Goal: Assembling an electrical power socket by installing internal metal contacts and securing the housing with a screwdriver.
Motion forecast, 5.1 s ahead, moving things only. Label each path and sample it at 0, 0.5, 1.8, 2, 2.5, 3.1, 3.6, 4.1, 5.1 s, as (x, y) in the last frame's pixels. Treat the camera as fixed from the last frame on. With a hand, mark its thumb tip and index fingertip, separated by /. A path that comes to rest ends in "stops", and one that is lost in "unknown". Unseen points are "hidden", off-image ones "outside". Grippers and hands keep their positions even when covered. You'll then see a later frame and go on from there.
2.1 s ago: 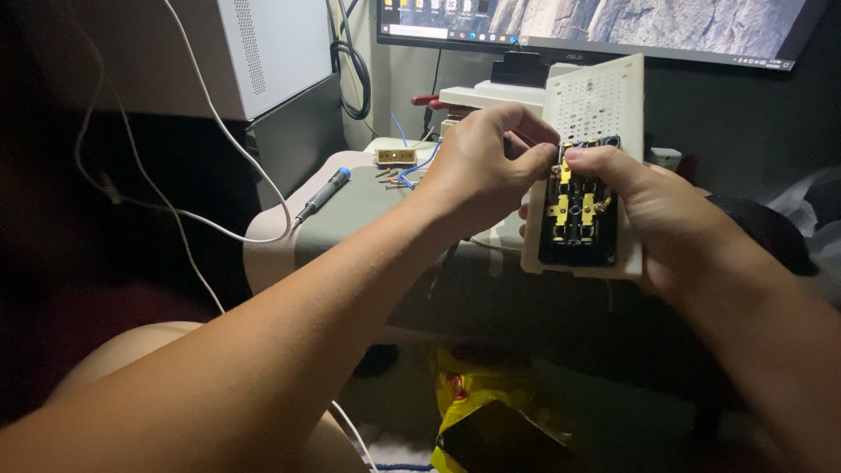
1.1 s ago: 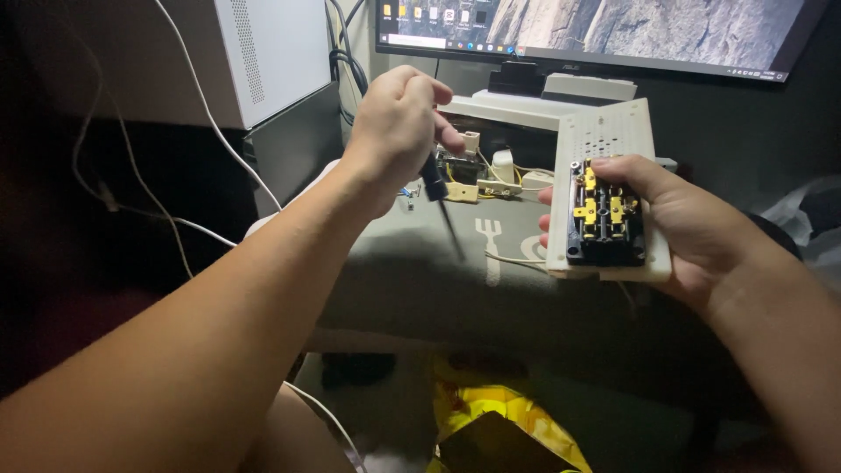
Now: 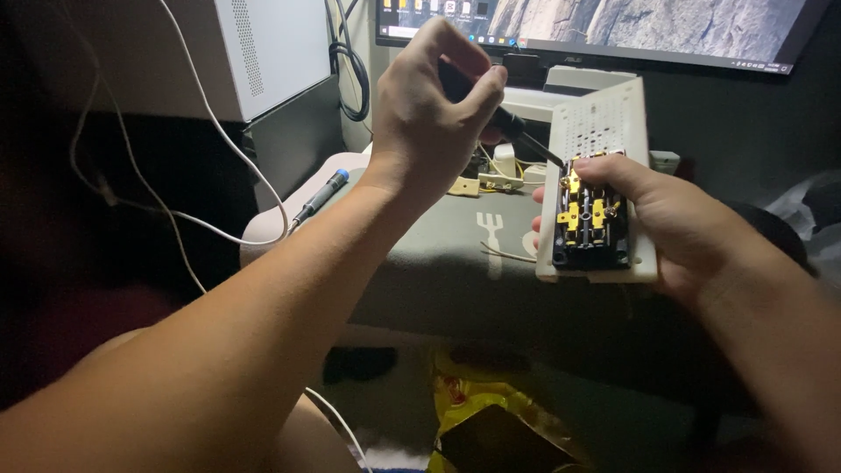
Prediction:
white perforated board with black socket base: (597, 188) (636, 156) (652, 137) (650, 135) (660, 137) (655, 138) (652, 136) (637, 140) (645, 131)
black-handled screwdriver: (502, 121) (524, 110) (522, 151) (527, 157) (547, 168) (548, 178) (549, 187) (544, 190) (549, 194)
left hand: (504, 67)/(484, 73) (513, 84)/(521, 64) (524, 137)/(492, 171) (532, 149)/(515, 172) (554, 179)/(566, 177) (574, 184)/(579, 173) (578, 189)/(583, 195) (567, 167)/(586, 199) (582, 174)/(581, 199)
right hand: (580, 169)/(569, 166) (601, 147)/(636, 155) (605, 167)/(643, 146) (609, 174)/(641, 152) (623, 183)/(657, 145) (629, 192)/(651, 151) (627, 187)/(643, 161) (612, 196)/(624, 164) (622, 181)/(635, 159)

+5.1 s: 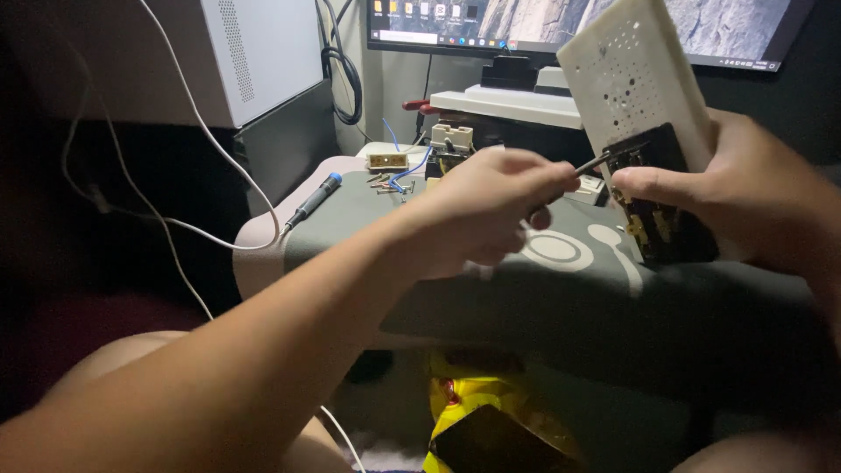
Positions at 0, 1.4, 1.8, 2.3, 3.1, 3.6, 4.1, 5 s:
black-handled screwdriver: (545, 196) (541, 193) (546, 184) (544, 188) (536, 180) (528, 190) (537, 193) (523, 198)
left hand: (577, 175)/(577, 199) (557, 164)/(590, 183) (561, 182)/(534, 215) (569, 172)/(590, 200) (554, 179)/(535, 187) (558, 146)/(543, 178) (558, 167)/(569, 202) (557, 169)/(567, 186)
right hand: (617, 182)/(630, 159) (611, 181)/(619, 144) (605, 187)/(606, 164) (600, 188)/(609, 162) (598, 190)/(606, 159) (603, 178)/(616, 144) (609, 187)/(626, 142) (600, 186)/(614, 151)

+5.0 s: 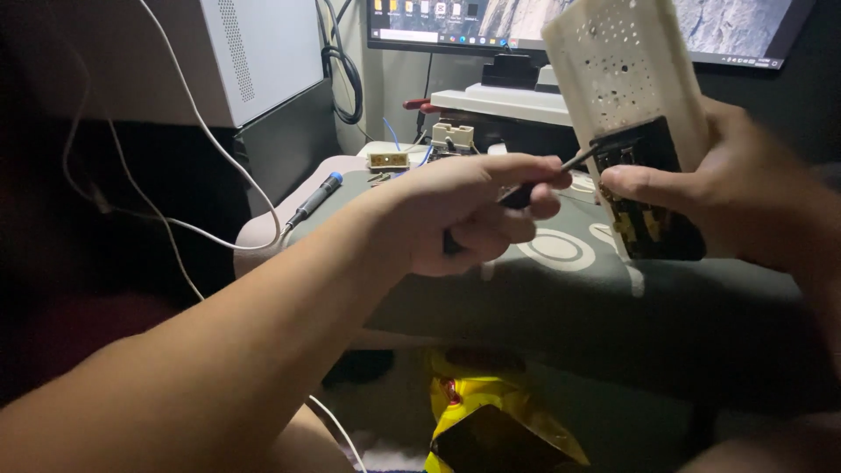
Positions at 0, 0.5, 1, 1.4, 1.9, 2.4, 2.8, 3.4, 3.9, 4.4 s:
white perforated board with black socket base: (631, 126) (639, 125) (622, 135) (621, 128) (625, 127) (614, 139) (627, 124) (619, 131) (626, 119) (623, 124)
black-handled screwdriver: (523, 194) (533, 193) (544, 179) (526, 196) (530, 192) (535, 191) (524, 192) (519, 199) (518, 192) (525, 193)
left hand: (557, 165)/(567, 182) (569, 172)/(570, 185) (564, 180)/(550, 189) (561, 166)/(550, 181) (561, 161)/(567, 186) (559, 181)/(551, 195) (563, 170)/(563, 180) (556, 179)/(554, 192) (562, 156)/(568, 177) (561, 159)/(580, 175)
right hand: (601, 182)/(615, 147) (613, 176)/(622, 138) (599, 190)/(600, 156) (594, 187)/(604, 148) (603, 188)/(611, 145) (590, 194)/(589, 159) (594, 183)/(605, 147) (595, 193)/(611, 154) (597, 180)/(603, 143) (597, 185)/(607, 143)

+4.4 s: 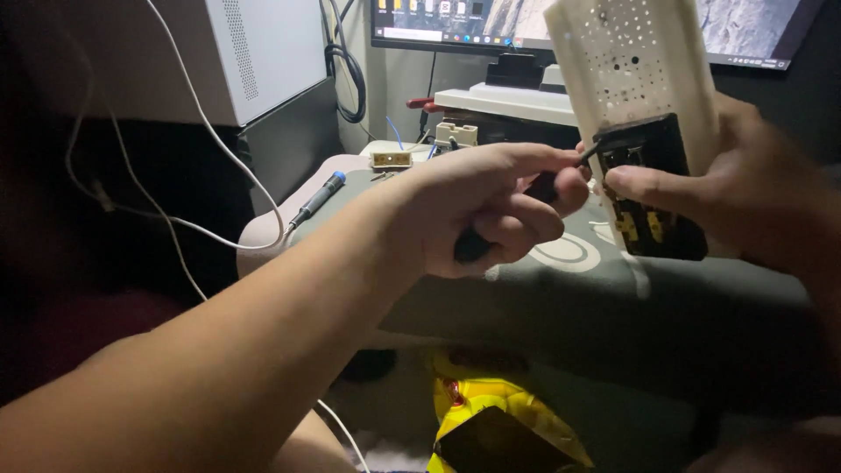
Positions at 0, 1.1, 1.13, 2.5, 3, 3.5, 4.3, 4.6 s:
white perforated board with black socket base: (639, 122) (618, 137) (619, 133) (632, 127) (694, 114) (655, 160) (662, 164) (607, 186)
black-handled screwdriver: (539, 192) (550, 176) (550, 173) (521, 190) (488, 155) (413, 146) (439, 258) (438, 144)
left hand: (577, 158)/(596, 174) (559, 180)/(553, 192) (562, 178)/(559, 190) (569, 157)/(568, 182) (522, 152)/(525, 157) (415, 149)/(418, 169) (575, 204)/(558, 238) (486, 144)/(473, 161)
right hand: (612, 184)/(621, 142) (592, 196)/(589, 163) (594, 193)/(591, 163) (600, 188)/(614, 140) (662, 125)/(637, 136) (697, 118)/(625, 117) (717, 123)/(631, 117) (625, 138)/(565, 151)

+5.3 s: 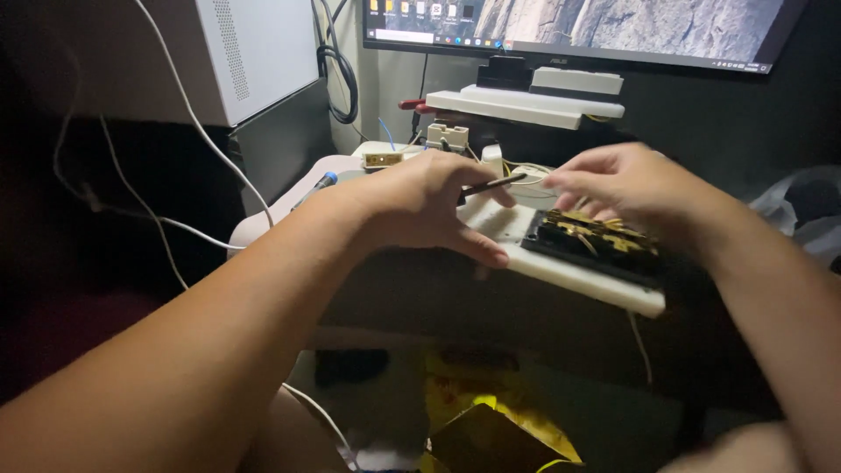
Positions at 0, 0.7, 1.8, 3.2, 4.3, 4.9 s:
white perforated board with black socket base: (559, 256) (543, 248) (506, 234) stops
black-handled screwdriver: (467, 193) (450, 191) (485, 170) (418, 162) (528, 80) (548, 98)
white socket cover: hidden (581, 190) (551, 210) (551, 209) (542, 203) (541, 208)
left hand: (498, 266)/(509, 208) (479, 264)/(488, 202) (535, 217)/(530, 187) (457, 145)/(433, 178) (553, 40)/outside (567, 58)/(567, 0)
right hand: (551, 183)/(542, 195) (591, 201)/(605, 161) (610, 233)/(595, 207) (546, 230)/(531, 208) (538, 225)/(532, 225) (536, 227)/(526, 215)

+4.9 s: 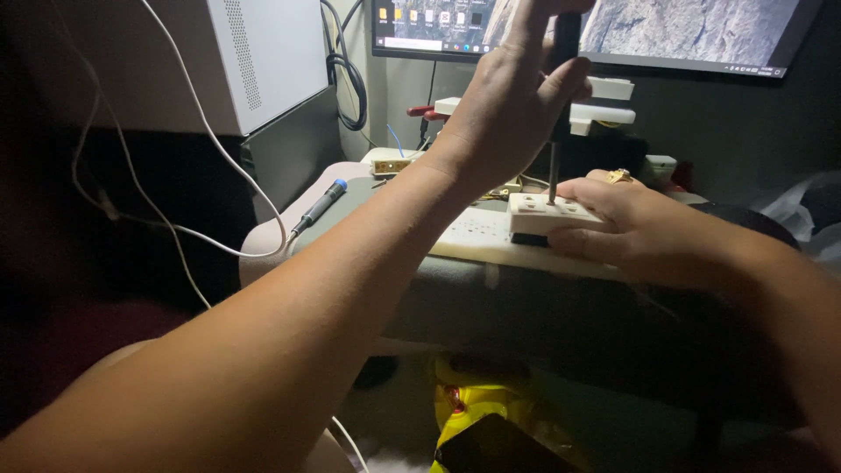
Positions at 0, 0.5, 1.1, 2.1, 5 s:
black-handled screwdriver: (561, 105) (571, 98) (557, 101) (576, 88) (559, 125)
white socket cover: (557, 217) (559, 213) (562, 212) (580, 178) (569, 211)
left hand: (580, 65)/(581, 8) (591, 78)/outside (567, 58)/(574, 4) (593, 26)/(603, 16) (579, 95)/(610, 75)
right hand: (549, 233)/(538, 221) (553, 238)/(545, 228) (553, 237)/(540, 227) (558, 214)/(552, 188) unknown

